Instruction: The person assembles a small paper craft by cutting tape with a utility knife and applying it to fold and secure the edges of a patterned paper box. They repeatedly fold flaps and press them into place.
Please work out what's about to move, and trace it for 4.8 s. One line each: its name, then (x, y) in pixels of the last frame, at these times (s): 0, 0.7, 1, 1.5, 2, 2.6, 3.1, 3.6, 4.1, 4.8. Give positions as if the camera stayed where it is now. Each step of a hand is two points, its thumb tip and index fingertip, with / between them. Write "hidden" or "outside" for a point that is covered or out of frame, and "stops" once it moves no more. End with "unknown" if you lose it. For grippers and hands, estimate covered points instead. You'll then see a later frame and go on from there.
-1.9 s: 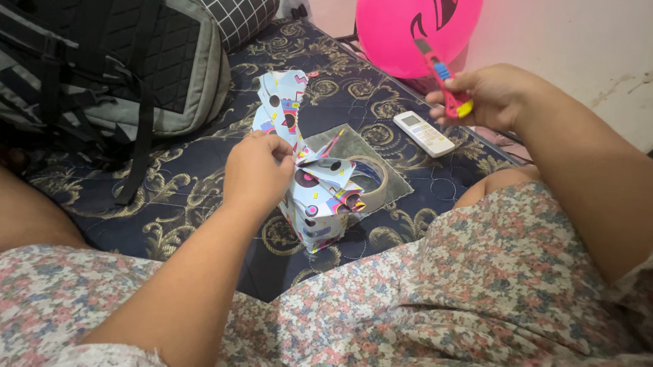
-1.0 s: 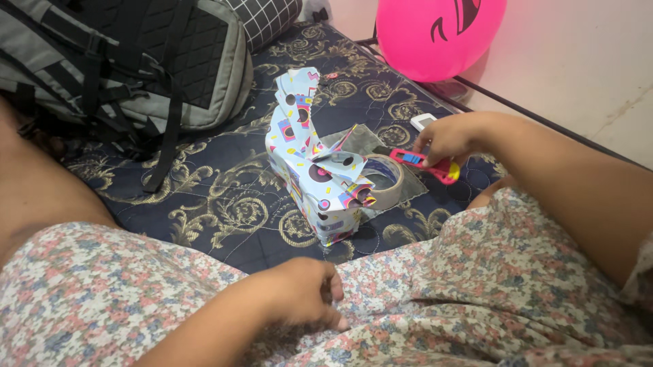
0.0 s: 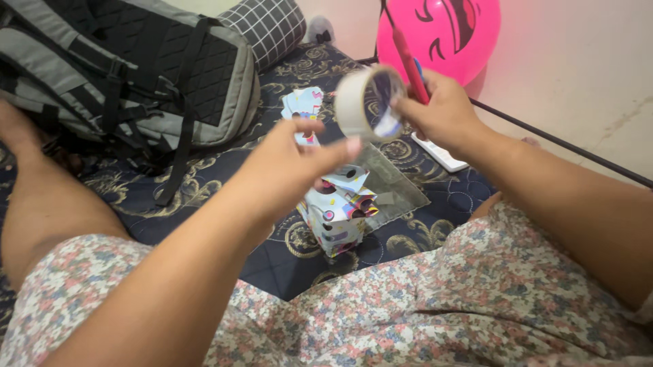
pink utility knife: (410, 67) (402, 144) (399, 187) stops
roll of clear tape: (370, 103) (336, 76) (349, 86) (296, 103) (339, 90) (291, 86) (342, 130) (342, 129) (348, 130) (352, 137)
left hand: (353, 147)/(328, 135) (346, 89)/(344, 74) (276, 74)/(315, 90) (263, 92)/(302, 107) (260, 73)/(326, 91) (314, 103)/(334, 115) (317, 104)/(355, 138) (345, 105)/(341, 115) (329, 99)/(363, 108) (325, 94)/(345, 108)
right hand: (393, 106)/(398, 103) (402, 161)/(408, 166) (385, 149)/(380, 137) (361, 98)/(335, 105) (401, 38)/(366, 63) (377, 68)/(354, 59) (384, 125)/(337, 84) (387, 141)/(349, 80) (394, 133)/(349, 78) (409, 139)/(362, 81)

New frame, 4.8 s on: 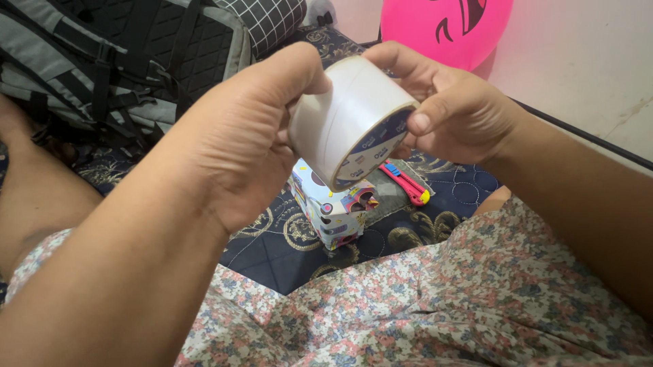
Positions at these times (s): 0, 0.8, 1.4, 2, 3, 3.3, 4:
roll of clear tape: (353, 123) (353, 125) (347, 136) (343, 140) (349, 140) (352, 139) (360, 130)
left hand: (323, 76)/(346, 91) (322, 71)/(344, 82) (312, 77)/(326, 83) (305, 82)/(327, 91) (306, 81)/(323, 91) (313, 76)/(335, 84) (322, 68)/(354, 81)
right hand: (415, 125)/(364, 63) (416, 126)/(364, 66) (401, 126)/(350, 81) (395, 112)/(341, 92) (405, 108)/(348, 87) (415, 121)/(354, 85) (424, 111)/(366, 69)

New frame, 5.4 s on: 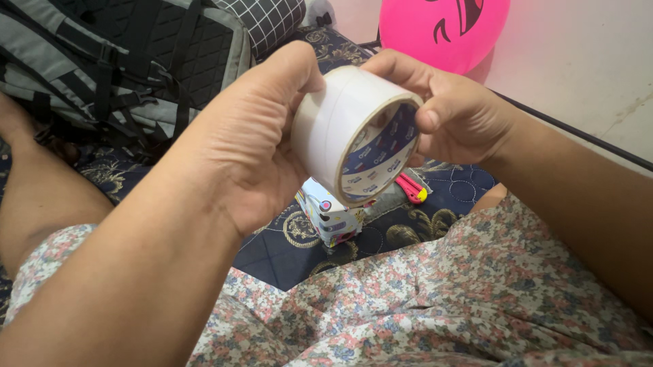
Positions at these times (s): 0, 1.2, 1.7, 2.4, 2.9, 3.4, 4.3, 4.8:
roll of clear tape: (357, 136) (317, 58) (282, 89) (287, 115) (285, 107) (301, 123) (278, 111) (266, 98)
left hand: (319, 75)/(331, 82) (366, 59)/(342, 62) (348, 104)/(358, 102) (350, 143)/(322, 156) (349, 136)/(336, 125) (358, 155)/(343, 154) (343, 136)/(319, 127) (331, 121)/(308, 109)
right hand: (425, 118)/(364, 79) (348, 113)/(339, 66) (372, 77)/(369, 49) (352, 101)/(359, 98) (352, 99)/(351, 99) (351, 100)/(368, 90) (350, 94)/(358, 87) (349, 90)/(359, 86)

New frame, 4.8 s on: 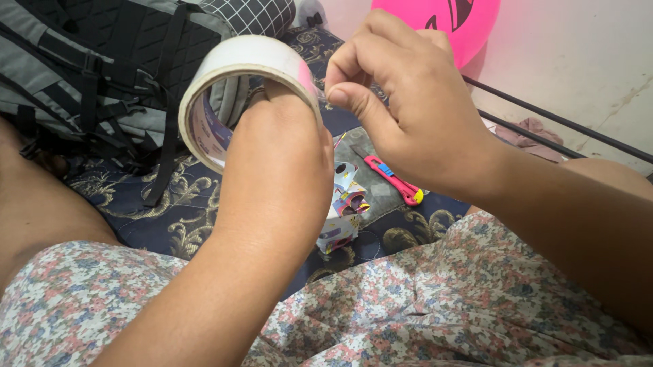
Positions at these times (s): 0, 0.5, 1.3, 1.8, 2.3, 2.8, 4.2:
roll of clear tape: (251, 105) (250, 83) (246, 76) (248, 70) (320, 161) (345, 160) (374, 267)
left hand: (319, 126)/(296, 114) (336, 93)/(309, 96) (332, 82)/(305, 65) (327, 88)/(322, 76) (380, 208)/(367, 177) (382, 209)/(302, 78) (392, 219)/(375, 127)
right hand: (335, 94)/(345, 91) (355, 73)/(360, 73) (353, 74)/(359, 75) (355, 74)/(360, 70) (333, 94)/(349, 80) (348, 76)/(355, 65) (352, 100)/(357, 95)

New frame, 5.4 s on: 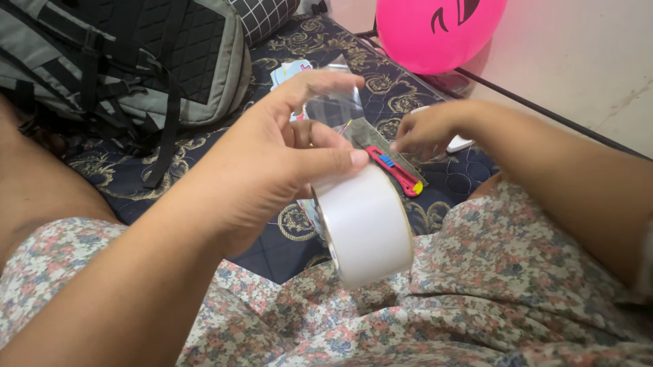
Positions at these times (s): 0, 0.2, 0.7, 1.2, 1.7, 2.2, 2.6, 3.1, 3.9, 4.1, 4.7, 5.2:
pink utility knife: (393, 169) (393, 170) (397, 85) (377, 22) (370, 42) (357, 57) (355, 53) (356, 52) (400, 13) (410, 36) (402, 34) (409, 23)
roll of clear tape: (362, 224) (356, 220) (321, 198) (283, 179) (297, 190) (301, 191) (301, 188) (300, 182) (296, 175) (314, 178) (339, 188) (353, 194)
cut piece of clear tape: hidden hidden hidden hidden hidden hidden hidden hidden (245, 41) (258, 38) (299, 33) (284, 19)
left hand: (363, 162)/(360, 88) (350, 157)/(348, 82) (315, 135)/(309, 65) (284, 109)/(278, 57) (298, 121)/(299, 80) (298, 125)/(299, 82) (298, 121)/(297, 78) (295, 117)/(291, 74) (297, 115)/(270, 42) (313, 116)/(283, 36) (351, 130)/(320, 15) (352, 133)/outside
right hand: (392, 150)/(404, 151) (393, 181)/(408, 178) (399, 97)/(402, 97) (371, 45)/(351, 37) (362, 70)/(350, 54) (355, 78)/(345, 58) (354, 72)/(347, 53) (354, 71)/(353, 52) (378, 42)/(375, 46) (348, 85)/(347, 54) (344, 77)/(351, 81) (351, 67)/(352, 78)

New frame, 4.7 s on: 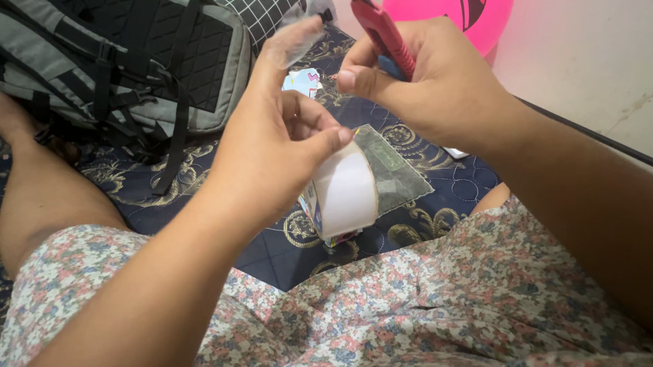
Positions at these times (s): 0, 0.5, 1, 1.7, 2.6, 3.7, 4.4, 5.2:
pink utility knife: (388, 43) (396, 34) (397, 41) (413, 61) (348, 87) (371, 93) (401, 72) (405, 54)
roll of clear tape: (339, 191) (353, 196) (353, 198) (314, 171) (312, 186) (313, 199) (342, 172) (357, 149)
cut piece of clear tape: (296, 39) (281, 26) (269, 12) hidden (227, 20) (242, 19) hidden hidden
cut piece of clear tape: hidden hidden hidden hidden hidden hidden (297, 25) (273, 15)
left hand: (350, 133)/(317, 21) (351, 137)/outside (354, 131)/outside (300, 101)/outside (308, 124)/outside (303, 126)/outside (328, 84)/outside (343, 75)/outside
right hand: (341, 81)/(349, 84) (348, 71)/(350, 82) (347, 72)/(361, 84) (393, 9)/(371, 56) (351, 98)/(335, 88) (367, 93)/(361, 103) (347, 90)/(339, 93) (341, 60)/(344, 66)

